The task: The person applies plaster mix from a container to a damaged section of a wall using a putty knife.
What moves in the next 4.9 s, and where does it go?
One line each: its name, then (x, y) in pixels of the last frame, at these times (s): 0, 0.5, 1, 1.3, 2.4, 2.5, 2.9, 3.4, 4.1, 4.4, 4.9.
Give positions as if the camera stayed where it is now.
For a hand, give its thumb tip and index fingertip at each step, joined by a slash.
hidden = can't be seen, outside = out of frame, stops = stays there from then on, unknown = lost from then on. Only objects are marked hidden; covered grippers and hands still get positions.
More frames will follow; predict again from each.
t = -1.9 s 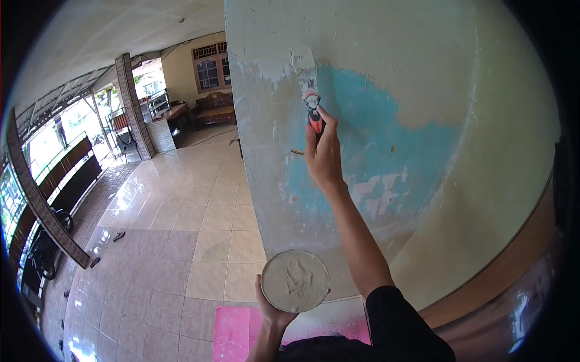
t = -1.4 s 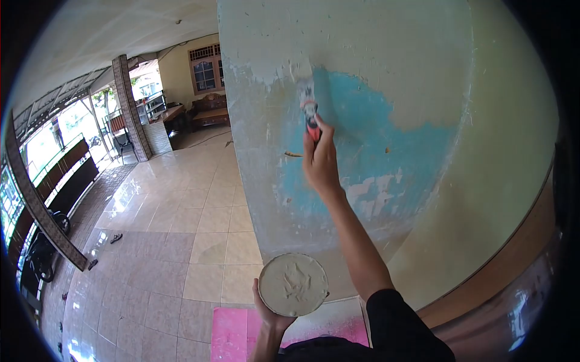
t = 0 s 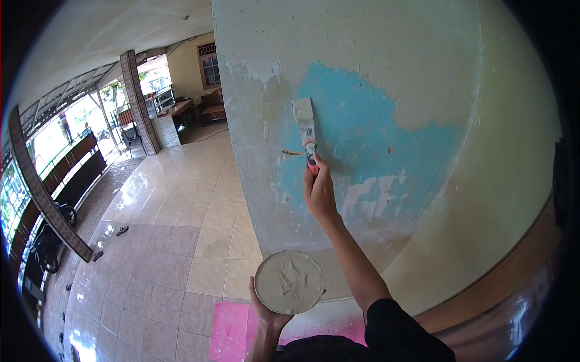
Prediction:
putty knife with red and black handle: (309, 141) (296, 149) (347, 236) (346, 272) (336, 285) (338, 284) (340, 281) (345, 272) (341, 272) (335, 270) (332, 207)
round container of plaster mix: (288, 282) (290, 282) (293, 282) (300, 281) (297, 272) (297, 271) (296, 268) hidden hidden hidden (282, 267)
left hand: (250, 279)/(279, 265) (250, 280)/(279, 265) (252, 281)/(284, 263) (259, 277)/(291, 263) (261, 260)/(295, 252) (261, 260)/(295, 252) (260, 255)/(295, 248) unknown
right hand: (306, 169)/(315, 153) (294, 177)/(302, 161) (350, 259)/(356, 247) (359, 286)/(362, 272) (355, 291)/(348, 276) (356, 291)/(349, 277) (356, 288)/(352, 277) (359, 278)/(352, 276) (348, 286)/(345, 283) (350, 274)/(333, 286) (335, 231)/(327, 226)

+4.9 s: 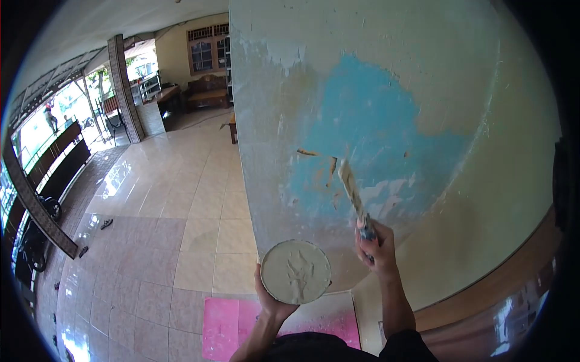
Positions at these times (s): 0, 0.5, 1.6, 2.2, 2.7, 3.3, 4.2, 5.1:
putty knife with red and black handle: (360, 212) (309, 123) (294, 102) (314, 120) (294, 106) (295, 114) stops
round container of plaster mix: (295, 271) (283, 273) (274, 275) stops
left hand: (258, 266)/(289, 252) (245, 267)/(278, 253) (236, 271)/(268, 258) stops
right hand: (365, 238)/(352, 231) (304, 150)/(317, 136) (287, 130)/(301, 108) (306, 144)/(326, 127) (289, 133)/(294, 114) (293, 139)/(294, 122) stops

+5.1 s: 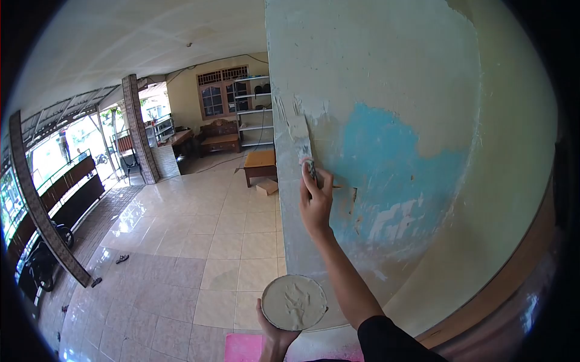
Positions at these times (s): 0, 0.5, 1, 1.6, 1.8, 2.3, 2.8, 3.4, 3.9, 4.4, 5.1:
putty knife with red and black handle: (305, 157) (303, 161) (296, 139) (305, 159) (309, 162) (313, 162) (318, 181) (345, 262) (371, 305) (408, 296) (393, 267)
round container of plaster mix: (294, 302) (292, 301) (294, 301) (291, 300) (291, 300) (292, 301) (293, 302) (292, 291) (331, 278) (343, 279) (349, 298)
left hand: (257, 301)/(285, 287) (258, 301)/(285, 287) (257, 298)/(285, 285) (256, 299)/(283, 285) (256, 298)/(285, 286) (257, 299)/(285, 286) (257, 300)/(286, 287) (251, 290)/(285, 271) (296, 277)/(323, 262) (309, 276)/(336, 262) (311, 288)/(343, 278)
right hand: (302, 180)/(303, 163) (303, 186)/(303, 171) (293, 168)/(293, 146) (300, 186)/(304, 165) (303, 188)/(309, 168) (309, 185)/(313, 167) (314, 205)/(318, 189) (357, 280)/(349, 267) (379, 320)/(382, 309) (408, 310)/(412, 298) (408, 269)/(411, 255)

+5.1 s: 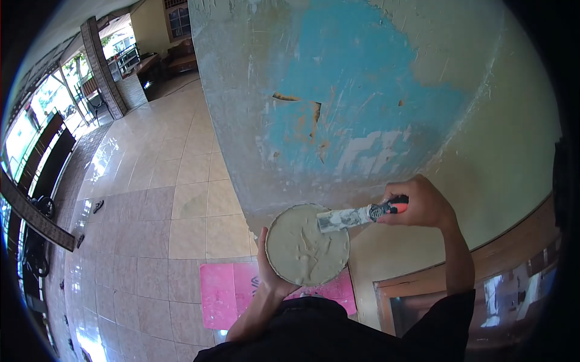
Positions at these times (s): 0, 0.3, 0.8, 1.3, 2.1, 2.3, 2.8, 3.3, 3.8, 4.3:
putty knife with red and black handle: (363, 214) (355, 212) (349, 215) (356, 215) (365, 65) (317, 40) (263, 33) (245, 13) (243, 7) (238, 5)
round container of plaster mix: (307, 245) (308, 245) (309, 245) (309, 239) (292, 232) (277, 238) (245, 240) (245, 241) (245, 242) hidden
right hand: (382, 222)/(388, 204) (374, 216)/(377, 198) (368, 218)/(367, 205) (372, 219)/(372, 218) (370, 100)/(364, 78) (309, 81)/(328, 52) (260, 69)/(274, 41) (242, 55)/(254, 23) (241, 48)/(254, 14) (241, 46)/(250, 14)

